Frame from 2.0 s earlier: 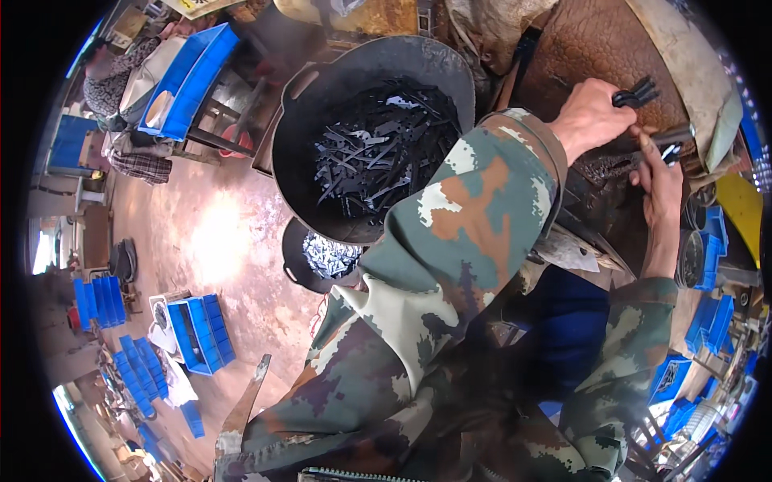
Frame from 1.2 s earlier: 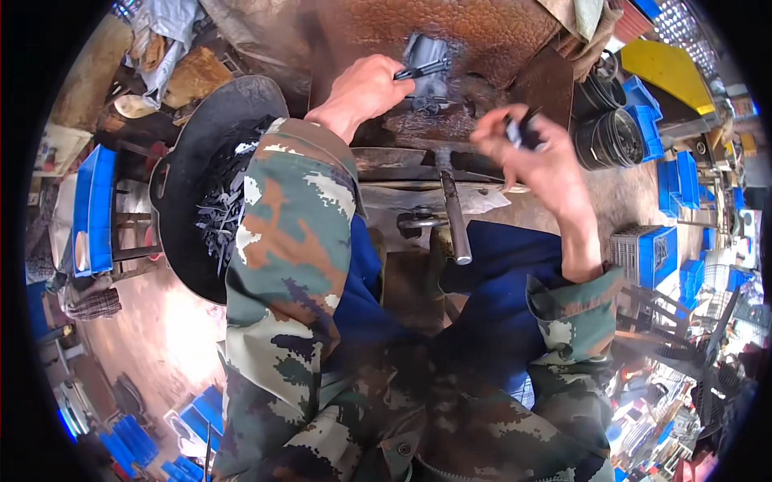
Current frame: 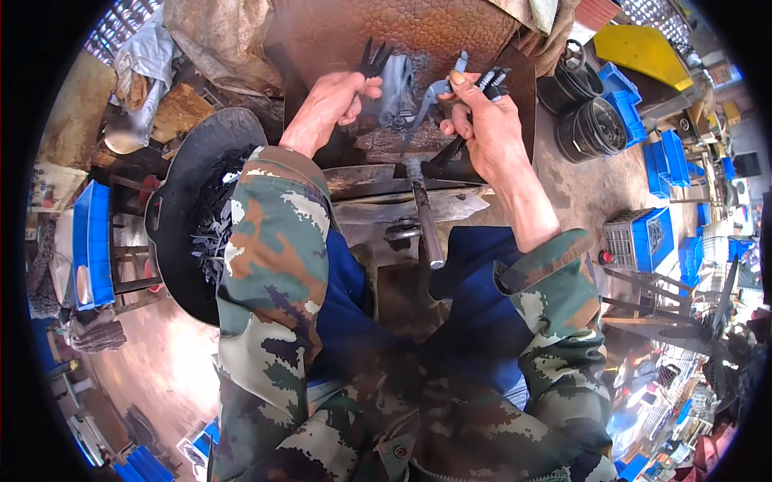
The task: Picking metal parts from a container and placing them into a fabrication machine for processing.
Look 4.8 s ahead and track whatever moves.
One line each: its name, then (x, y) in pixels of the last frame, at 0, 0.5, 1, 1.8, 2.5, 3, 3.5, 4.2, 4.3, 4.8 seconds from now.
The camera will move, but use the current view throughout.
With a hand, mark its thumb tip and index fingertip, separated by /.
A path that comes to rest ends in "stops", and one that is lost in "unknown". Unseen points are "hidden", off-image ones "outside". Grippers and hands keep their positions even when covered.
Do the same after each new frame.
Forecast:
hinged metal clamp with lever handle: (416, 178) (416, 178) (416, 178) (434, 151) (426, 62) (417, 66) stops
bunch of dark metal blanks: (373, 63) (387, 101) (386, 93) (371, 55) (381, 37) (339, 42) (226, 162) (239, 161) stops
bunch of ground metal parts: (482, 96) (499, 128) (509, 126) (476, 178) (462, 11) (460, 12) stops
flat angled metal part: (434, 93) (485, 101) hidden hidden hidden hidden hidden hidden hidden hidden
left hand: (364, 82)/(380, 88) (374, 115)/(373, 119) (378, 107)/(374, 108) (365, 66)/(364, 70) (378, 50)/(374, 62) (346, 49)/(341, 57) (231, 172)/(228, 151) (239, 173)/(238, 148) stops
right hand: (459, 77)/(452, 83) (508, 86)/(495, 92) (496, 98)/(492, 104) (446, 189)/(441, 158) (429, 18)/(429, 17) (424, 12)/(425, 14) (428, 14)/(425, 17) (426, 14)/(421, 17) (430, 14)/(425, 17) (423, 11)/(421, 8)

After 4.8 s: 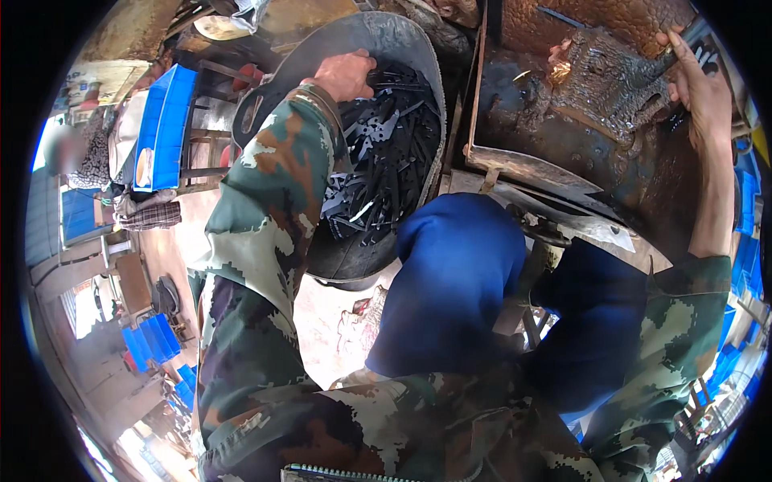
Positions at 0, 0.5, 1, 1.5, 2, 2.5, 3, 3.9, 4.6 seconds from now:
bunch of dark metal blanks: (374, 77) (383, 79) (372, 78) (325, 68) (359, 109) (359, 91) (696, 64) (708, 72) (703, 77)
bunch of ground metal parts: (703, 60) (704, 65) (699, 59) (693, 57) (688, 56) (683, 52) (696, 56) (715, 63) (708, 63)
left hand: (366, 93)/(372, 64) (375, 95)/(382, 63) (364, 93)/(368, 68) (298, 85)/(292, 67) (340, 157)/(363, 134) (332, 119)/(332, 100) (690, 99)/(682, 104) (704, 88)/(694, 90) (696, 92)/(689, 88)
right hand: (676, 34)/(666, 23) (679, 38)/(664, 32) (670, 32)/(667, 48) (667, 30)/(666, 41) (667, 31)/(659, 27) (662, 30)/(654, 25) (660, 39)/(656, 30) (685, 58)/(674, 41) (681, 54)/(674, 44)

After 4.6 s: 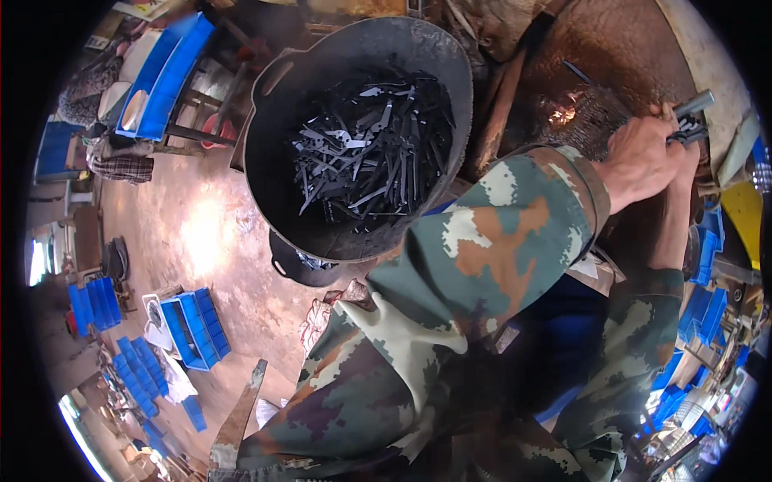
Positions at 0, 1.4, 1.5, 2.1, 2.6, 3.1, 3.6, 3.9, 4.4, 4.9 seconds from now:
hinged metal clamp with lever handle: (633, 135) (596, 240) (596, 240) (596, 240) (596, 240) (596, 240) (596, 240) (598, 234) (633, 199) (643, 139)
bunch of dark metal blanks: (683, 135) (591, 135) (580, 136) (657, 151) (591, 127) (579, 141) (585, 110) (572, 106) (620, 79) (644, 91)
bunch of ground metal parts: (690, 124) (597, 258) (624, 237) (673, 207) (672, 217) (670, 237) (670, 240) (581, 281) (664, 222) (688, 124)
flat angled metal part: (580, 75) hidden hidden (645, 159) (634, 179) (655, 198) hidden hidden hidden hidden
left hand: (674, 146)/(668, 142) (575, 141)/(566, 127) (569, 138)/(560, 124) (647, 171)/(640, 179) (573, 133)/(563, 140) (566, 140)/(565, 136) (569, 115)/(559, 116) (556, 109)/(542, 113) (609, 91)/(599, 87) (638, 105)/(630, 105)
right hand: (667, 114)/(663, 105) (588, 266)/(590, 242) (602, 244)/(602, 228) (670, 181)/(662, 172) (666, 192)/(659, 189) (690, 211)/(677, 204) (653, 225)/(651, 230) (576, 283)/(579, 264) (636, 200)/(640, 187) (661, 98)/(664, 111)

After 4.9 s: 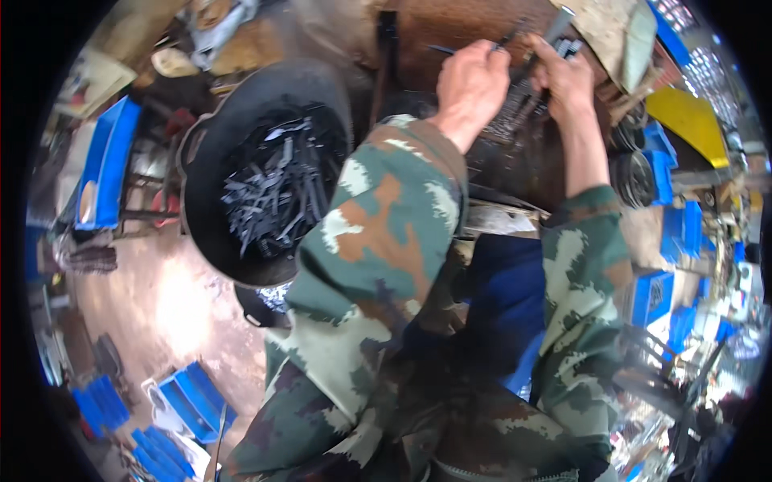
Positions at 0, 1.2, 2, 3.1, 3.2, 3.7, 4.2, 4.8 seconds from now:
bunch of dark metal blanks: (504, 40) (652, 272) (645, 330) (628, 287) (631, 293) (622, 272) (629, 280) hidden
bunch of ground metal parts: (564, 51) (632, 289) (577, 407) (564, 405) (563, 425) (505, 425) (482, 432) hidden
left hand: (501, 54)/(498, 59) (637, 305)/(640, 288) (636, 331)/(627, 320) (623, 292)/(617, 281) (625, 292)/(618, 280) (613, 281)/(601, 273) (618, 279)/(607, 273) (495, 13)/(508, 23)
right hand: (528, 40)/(537, 50) (599, 298)/(610, 287) (569, 424)/(571, 419) (561, 426)/(553, 425) (556, 437)/(545, 435) (504, 434)/(497, 430) (501, 424)/(499, 425) (534, 386)/(542, 377)

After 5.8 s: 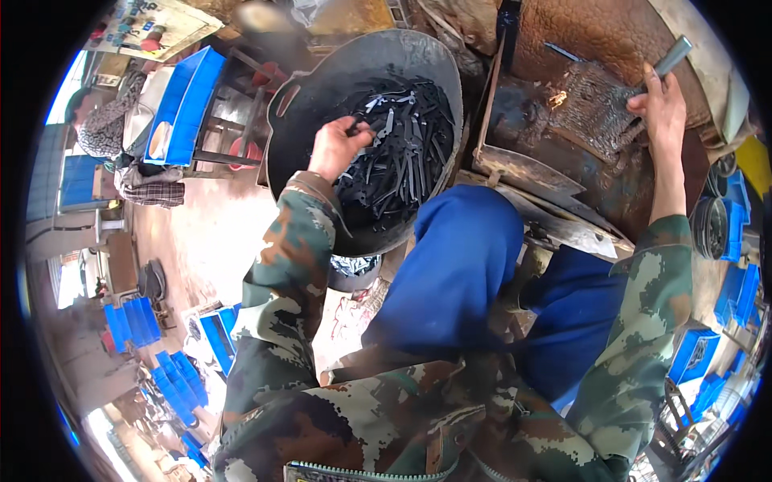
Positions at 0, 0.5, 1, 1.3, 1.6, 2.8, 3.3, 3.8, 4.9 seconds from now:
hinged metal clamp with lever handle: (621, 99) (621, 96) (623, 98) (624, 105) (623, 99) (618, 107) (627, 102) (620, 99) (601, 216)
bunch of dark metal blanks: (355, 128) (375, 140) (360, 95) (571, 18) (658, 61) (662, 95) (665, 97) (657, 95) (597, 122)
left hand: (369, 136)/(362, 131) (386, 153)/(377, 140) (367, 83)/(369, 82) (581, 33)/(579, 29) (653, 79)/(653, 87) (657, 108)/(642, 108) (646, 110)/(634, 109) (645, 111)/(631, 109) (582, 126)/(578, 114)
right hand: (646, 67)/(645, 69) (647, 66)/(644, 68) (647, 65)/(645, 67) (649, 67)/(647, 73) (654, 75)/(652, 68) (658, 76)/(658, 70) (655, 72)/(654, 68) (646, 67)/(647, 65) (622, 225)/(617, 200)

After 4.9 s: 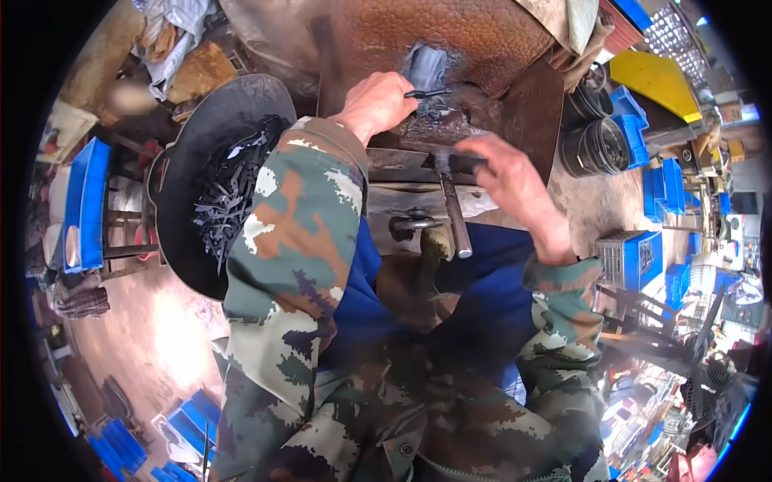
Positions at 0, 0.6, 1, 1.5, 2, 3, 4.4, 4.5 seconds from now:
hinged metal clamp with lever handle: (444, 169) (444, 169) (444, 169) (444, 169) (444, 169) (444, 128) (435, 85) (429, 75)
bunch of dark metal blanks: (425, 93) (451, 59) (429, 61) (416, 99) (409, 100) (381, 34) (223, 87) (213, 93)
flat angled metal part: hidden (466, 76) (478, 98) (490, 117) (508, 118) (473, 154) hidden hidden
left hand: (410, 103)/(405, 94) (453, 81)/(454, 94) (420, 78)/(426, 83) (396, 107)/(397, 103) (394, 108)/(401, 104) (381, 51)/(376, 47) (245, 63)/(261, 62) (214, 106)/(226, 106)
right hand: (476, 170)/(459, 151) (481, 83)/(470, 74) (494, 87)/(485, 82) (506, 107)/(494, 97) (497, 118)/(488, 113) (450, 164)/(451, 138) (460, 18)/(465, 23) (461, 20)/(466, 23)

